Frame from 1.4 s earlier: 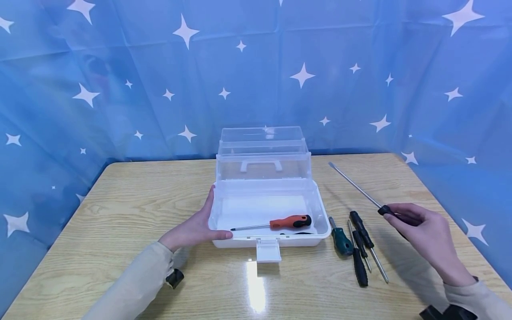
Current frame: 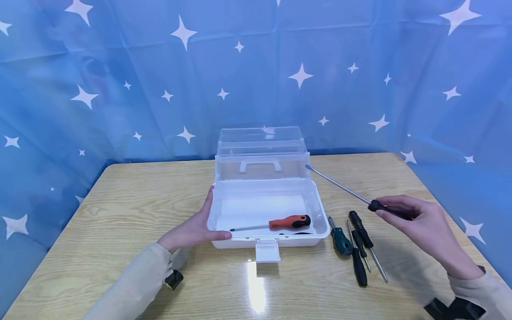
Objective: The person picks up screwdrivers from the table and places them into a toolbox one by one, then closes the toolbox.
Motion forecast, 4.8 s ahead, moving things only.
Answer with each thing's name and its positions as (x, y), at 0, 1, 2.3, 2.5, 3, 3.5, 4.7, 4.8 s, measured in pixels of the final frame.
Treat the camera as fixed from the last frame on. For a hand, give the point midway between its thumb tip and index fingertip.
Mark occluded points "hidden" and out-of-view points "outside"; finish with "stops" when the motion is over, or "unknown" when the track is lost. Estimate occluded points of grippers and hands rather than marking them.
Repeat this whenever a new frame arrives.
long black screwdriver with yellow cap: (372, 204) (340, 205) (329, 207) (326, 206) (317, 204) (307, 203) (292, 207) (291, 207)
right hand: (384, 208) (354, 206) (341, 207) (339, 206) (329, 205) (319, 203) (302, 208) (301, 209)

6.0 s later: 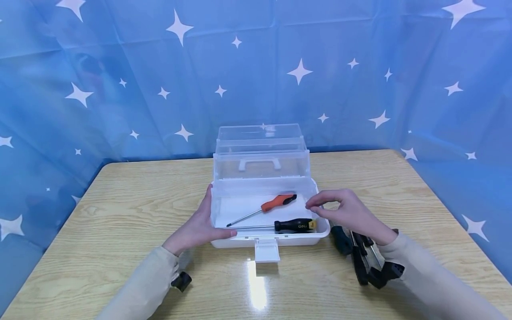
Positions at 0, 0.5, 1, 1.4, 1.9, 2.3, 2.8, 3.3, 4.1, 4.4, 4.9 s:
stubby green screwdriver: (340, 238) (340, 238) (340, 238) (340, 238) (340, 238) (338, 238) (338, 236) (340, 228) (343, 215) (344, 214) (349, 209)
right hand: (316, 207) (335, 207) (347, 215) (353, 224) (351, 233) (347, 235) (339, 238) (344, 232) (347, 216) (349, 214) (356, 210)

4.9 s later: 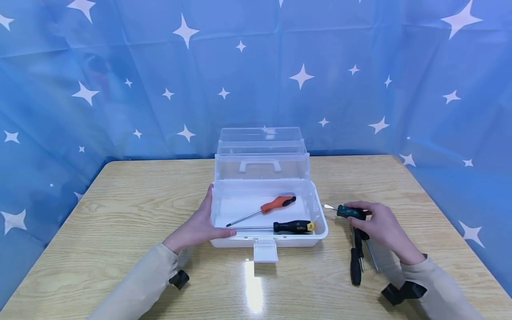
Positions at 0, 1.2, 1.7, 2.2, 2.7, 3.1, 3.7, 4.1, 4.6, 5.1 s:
stubby green screwdriver: (347, 212) (348, 204) (344, 202) (335, 203) (325, 203) (318, 205) (310, 204) (303, 205) (290, 208) (290, 208)
right hand: (354, 213) (356, 204) (352, 202) (342, 202) (333, 203) (327, 205) (320, 205) (312, 206) (309, 205) (323, 208)

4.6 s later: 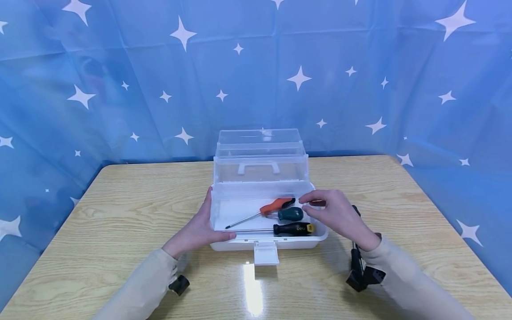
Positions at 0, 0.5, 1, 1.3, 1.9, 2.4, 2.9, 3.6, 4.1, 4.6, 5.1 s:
small thin black screwdriver: (359, 247) (359, 247) (359, 247) (359, 247) (359, 247) (359, 247) (359, 247) (350, 236) (348, 233) (347, 230) (347, 221)
right hand: (309, 206) (323, 209) (339, 211) (344, 211) (354, 216) (360, 230) (364, 238) (355, 236) (354, 234) (352, 232) (353, 223)

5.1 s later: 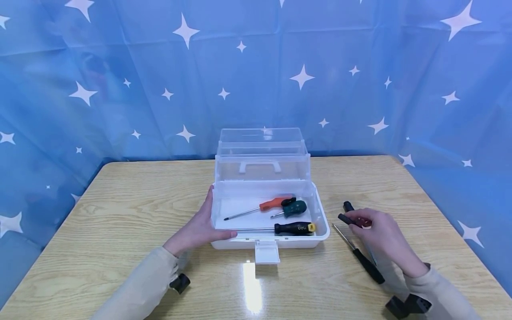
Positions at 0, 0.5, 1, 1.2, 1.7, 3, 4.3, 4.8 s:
small thin black screwdriver: (349, 221) (348, 212) (344, 203) (342, 200) (335, 197) (309, 195) (275, 207) (271, 219)
right hand: (355, 223) (353, 212) (350, 203) (348, 201) (339, 196) (316, 196) (281, 208) (280, 209)

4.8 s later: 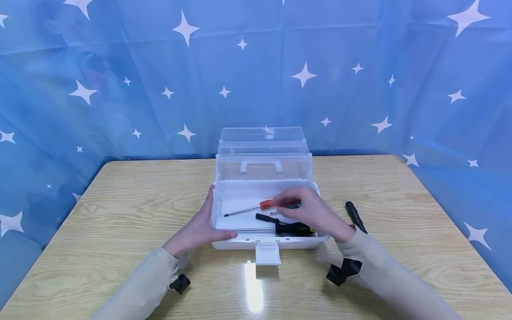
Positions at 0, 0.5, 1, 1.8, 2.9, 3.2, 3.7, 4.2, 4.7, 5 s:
medium black-handled screwdriver: (361, 256) (361, 256) (361, 256) (361, 256) (361, 256) (361, 256) (361, 256) (359, 251) (359, 250) (361, 244)
right hand: (280, 209) (307, 210) (325, 211) (343, 219) (358, 235) (361, 241) (364, 254) (362, 252) (364, 253) (367, 248)

